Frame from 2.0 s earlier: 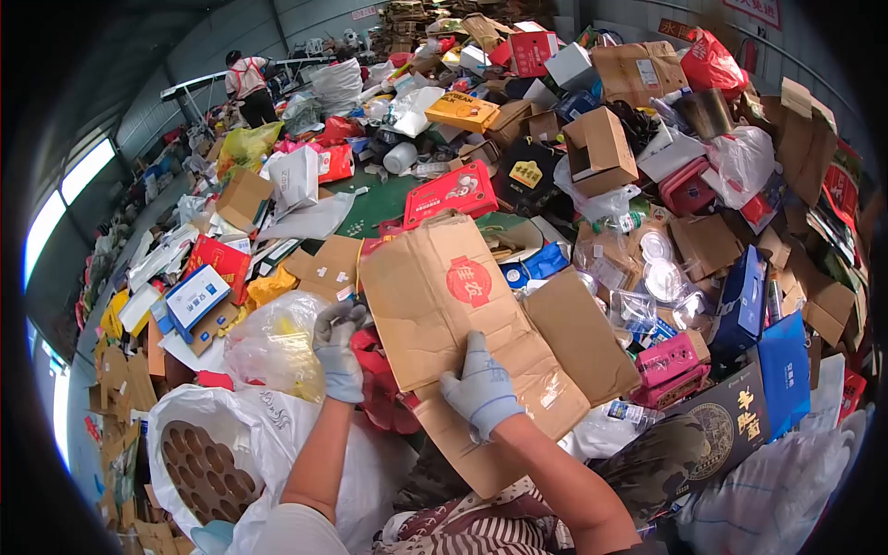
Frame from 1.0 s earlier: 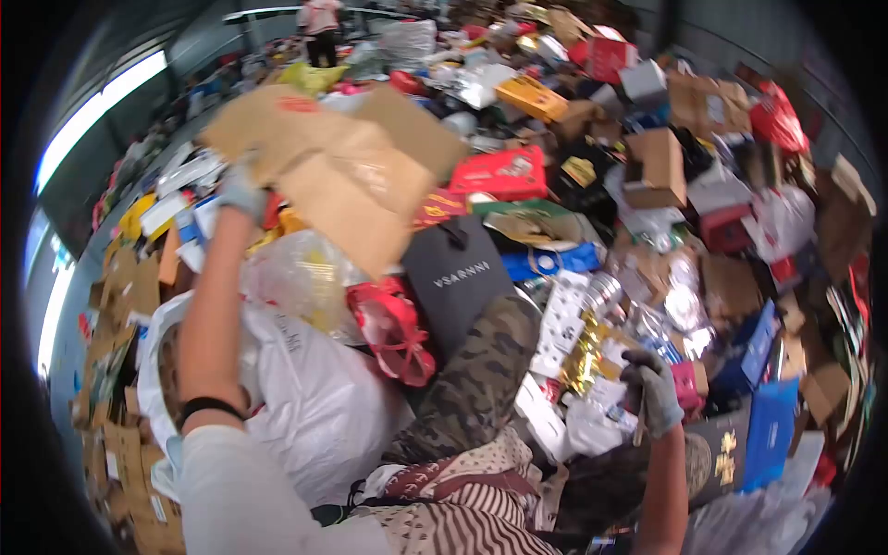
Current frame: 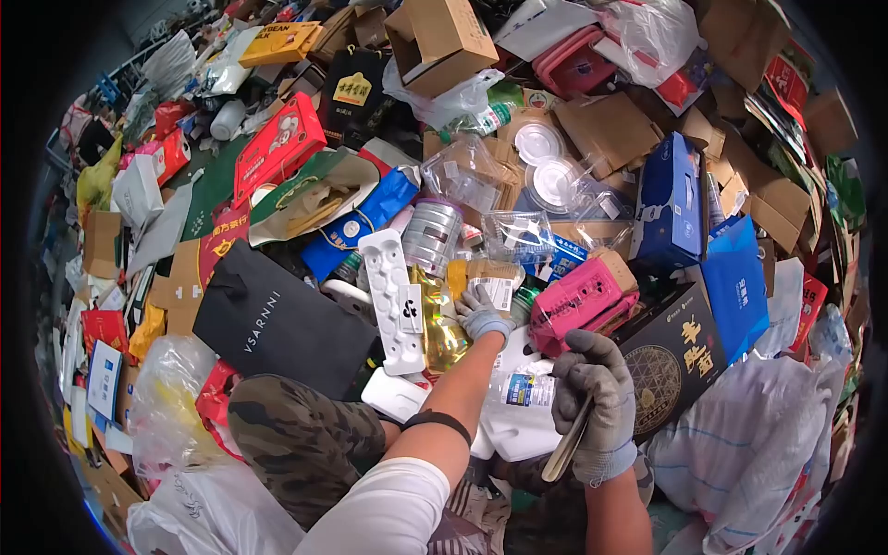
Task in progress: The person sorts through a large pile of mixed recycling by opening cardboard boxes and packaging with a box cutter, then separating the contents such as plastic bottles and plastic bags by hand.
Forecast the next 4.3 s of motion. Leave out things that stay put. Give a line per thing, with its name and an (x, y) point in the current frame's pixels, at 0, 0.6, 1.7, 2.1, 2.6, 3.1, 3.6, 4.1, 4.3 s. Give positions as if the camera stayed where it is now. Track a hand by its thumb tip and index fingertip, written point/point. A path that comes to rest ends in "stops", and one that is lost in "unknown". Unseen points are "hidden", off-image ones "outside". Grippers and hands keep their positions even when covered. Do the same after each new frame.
knife with cream handle: (572, 433) (559, 410) (431, 512) (456, 481) (488, 437) (518, 391) (458, 407) (427, 465) (467, 436)
small flattened brown carton: (488, 284) (425, 285) hidden hidden hidden hidden hidden hidden hidden
flattened brown box with white shipping label: (469, 178) (469, 178) (469, 178) (469, 178) (467, 166) (402, 162) hidden hidden hidden
left hand: (513, 320)/(477, 283) (395, 261)/(400, 251) (276, 209)/(274, 196) (519, 209)/(536, 192) (500, 202)/(518, 196) (356, 153)/(344, 139) unknown
right hand: (584, 366)/(576, 337) (572, 341)/(566, 311) (404, 473)/(394, 473) unknown

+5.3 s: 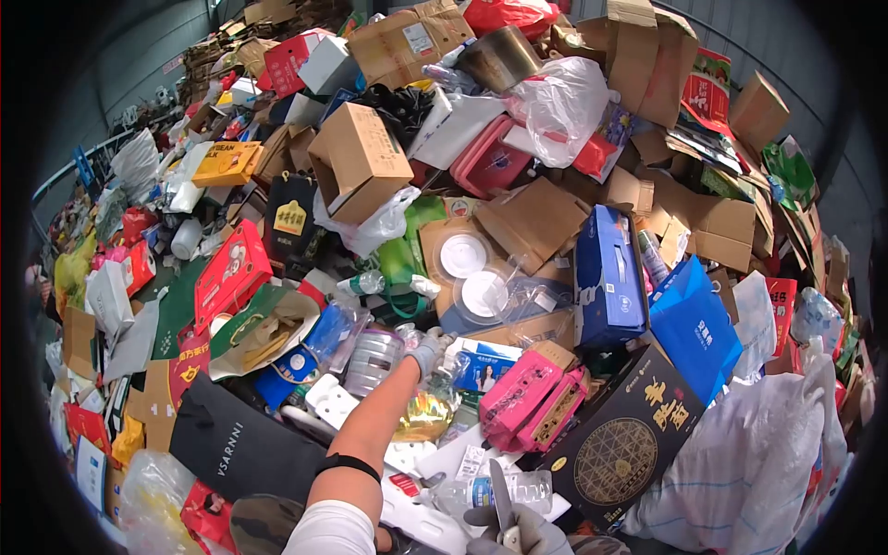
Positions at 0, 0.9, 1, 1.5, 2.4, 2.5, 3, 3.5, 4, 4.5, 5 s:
knife with cream handle: (505, 516) (546, 503) (521, 532) outside (463, 548) (478, 531) (461, 481) (445, 495) (577, 537) (585, 518) (593, 498)
large flattened cardboard box with blue print: (493, 289) (497, 295) (508, 293) (327, 419) (343, 427) (345, 430) hidden hidden hidden hidden hidden
crushed brown taped box with torn flap: (533, 221) (533, 221) (533, 221) (533, 221) (533, 221) (533, 221) (533, 221) (533, 221) (533, 221) (533, 221) (531, 265)
left hand: (454, 333)/(441, 326) (475, 331)/(466, 342) (482, 331)/(469, 335) (245, 426)/(251, 423) (296, 454)/(307, 441) (292, 453)/(297, 439) unknown
right hand: (480, 527)/(479, 517) (518, 503)/(509, 491) (494, 519)/(486, 501) (449, 544)/(449, 522) (442, 513)/(441, 503) (459, 498)/(459, 485) (450, 446)/(456, 447) (433, 456)/(438, 467) (598, 499)/(588, 497) (626, 488)/(615, 480) (606, 408)/(596, 404)

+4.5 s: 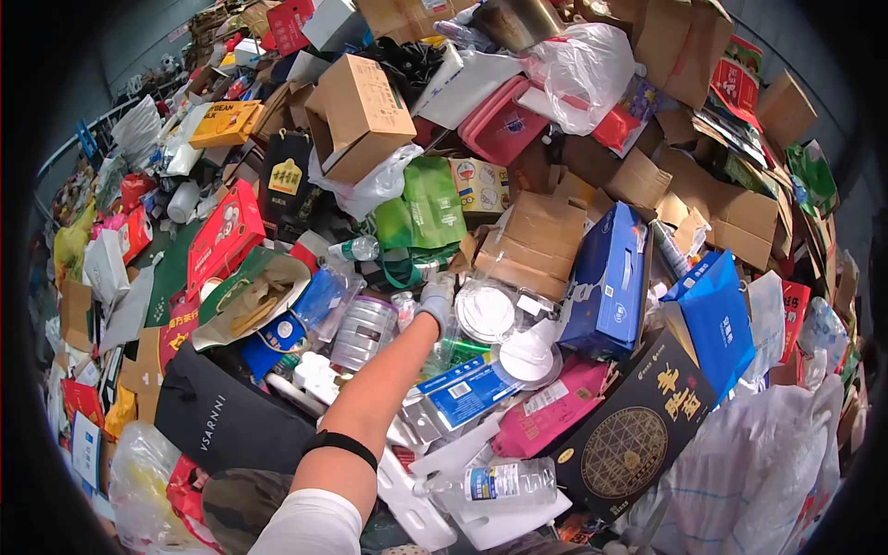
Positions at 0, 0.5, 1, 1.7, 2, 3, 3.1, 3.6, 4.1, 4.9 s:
knife with cream handle: (583, 547) (596, 526) (607, 504) outside outside outside outside outside outside outside
crushed brown taped box with torn flap: (533, 244) (541, 235) (484, 236) outside outside outside outside outside outside outside
left hand: (452, 277)/(454, 274) (507, 253)/(501, 262) (416, 277)/(426, 257) (164, 512)/(164, 491) (230, 482)/(249, 457) outside outside outside outside outside
right hand: (632, 512)/(621, 502) (618, 412)/(607, 406) (596, 472)/(583, 460) outside outside outside outside outside outside outside

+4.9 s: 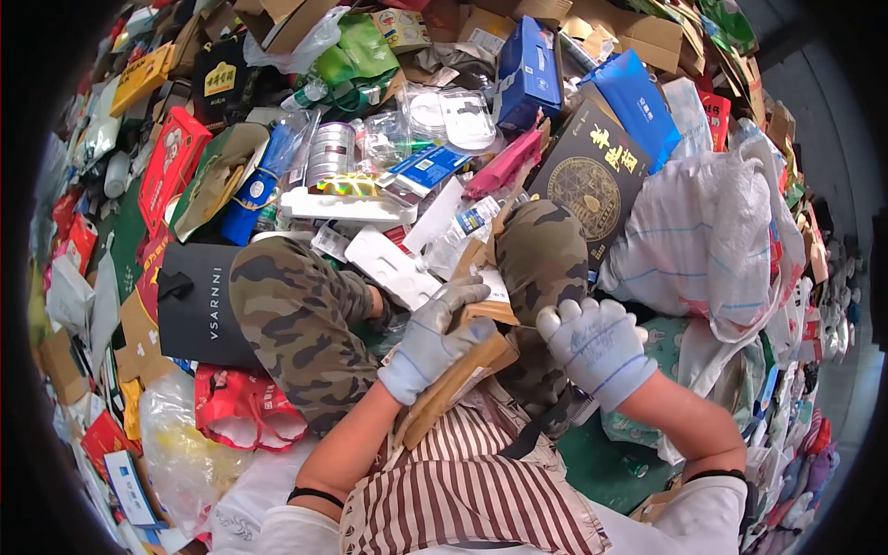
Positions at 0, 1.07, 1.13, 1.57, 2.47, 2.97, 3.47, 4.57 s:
knife with cream handle: (590, 326) (567, 360) (579, 323) (509, 212) (468, 314) (460, 289) (436, 283) (468, 330)
crushed brown taped box with torn flap: (465, 358) (463, 383) (464, 384) (428, 394) (416, 390) (444, 371) (418, 369) (392, 403)
left hand: (486, 315)/(482, 293) (442, 378)/(443, 354) (441, 383)/(441, 358) (391, 397)/(388, 375) (384, 362)/(380, 346) (419, 356)/(417, 337) (382, 354)/(377, 341) (380, 358)/(373, 339)
right hand: (561, 334)/(557, 319) (534, 369)/(527, 345) (529, 355)/(525, 335) (487, 271)/(476, 261) (415, 351)/(445, 267) (449, 337)/(449, 256) (439, 324)/(421, 257) (466, 353)/(455, 329)

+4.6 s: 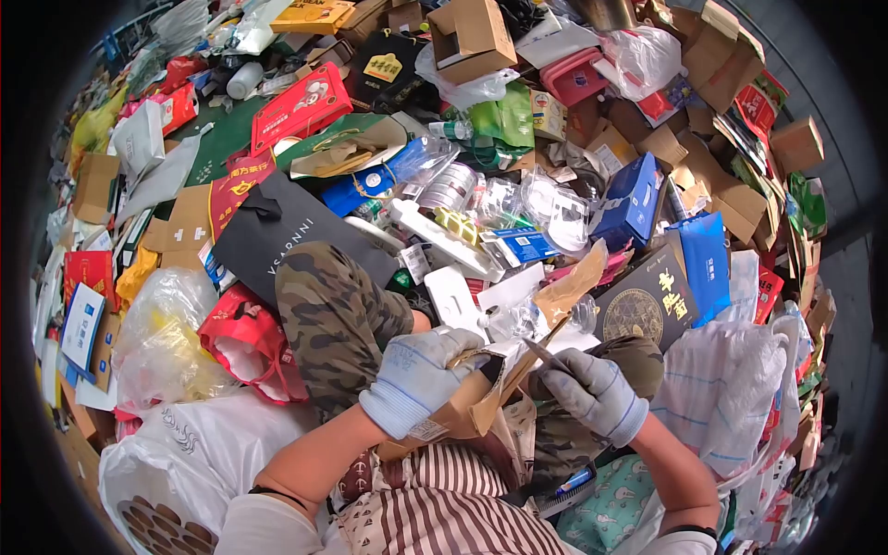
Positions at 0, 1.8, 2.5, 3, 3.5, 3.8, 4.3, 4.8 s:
knife with cream handle: (558, 366) (640, 259) (555, 345) (570, 332) (522, 244) (577, 238) (666, 272) (679, 271)
crushed brown taped box with torn flap: (465, 400) (486, 376) (498, 326) (496, 327) hidden hidden hidden hidden
pink cardboard box: (610, 266) (610, 266) (610, 266) (610, 266) (610, 266) (610, 266) (610, 266) (642, 252)
left hand: (476, 360)/(478, 344) (477, 349)/(476, 332) (447, 298)/(439, 289) (454, 267)/(450, 259) unknown
right hand: (551, 381)/(546, 363) (614, 274)/(617, 251) (531, 372)/(553, 308) (567, 307)/(573, 279) (507, 227)/(504, 219) (572, 202)/(573, 205) (683, 247)/(682, 247) (688, 251)/(680, 246)

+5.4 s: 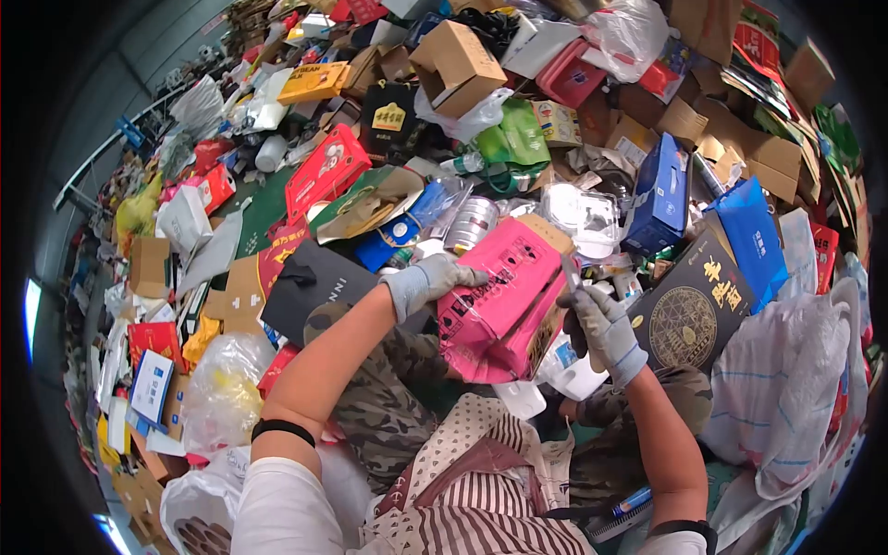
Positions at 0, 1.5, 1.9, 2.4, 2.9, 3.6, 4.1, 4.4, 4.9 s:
knife with cream handle: (583, 308) (497, 454) (521, 436) (506, 429) (563, 437) (574, 440) (578, 429) (570, 421) (574, 458)
pink cardboard box: (502, 298) (467, 420) (449, 421) (466, 415) (489, 394) (519, 409) (523, 412) (511, 421) (512, 416)
left hand: (484, 281)/(485, 281) (490, 400)/(486, 380) (450, 444)/(456, 393) (458, 455)/(467, 406) (449, 392)/(432, 356) (490, 406)/(475, 368) (544, 480)/(550, 412) (524, 428)/(535, 404) (519, 429)/(533, 420)
right hand: (580, 297)/(565, 306) (485, 460)/(493, 465) (512, 444)/(517, 440) (488, 400)/(494, 421) (548, 411)/(547, 398) (555, 415)/(565, 405) (564, 403)/(564, 402) (563, 436)/(569, 411) (585, 469)/(580, 452)

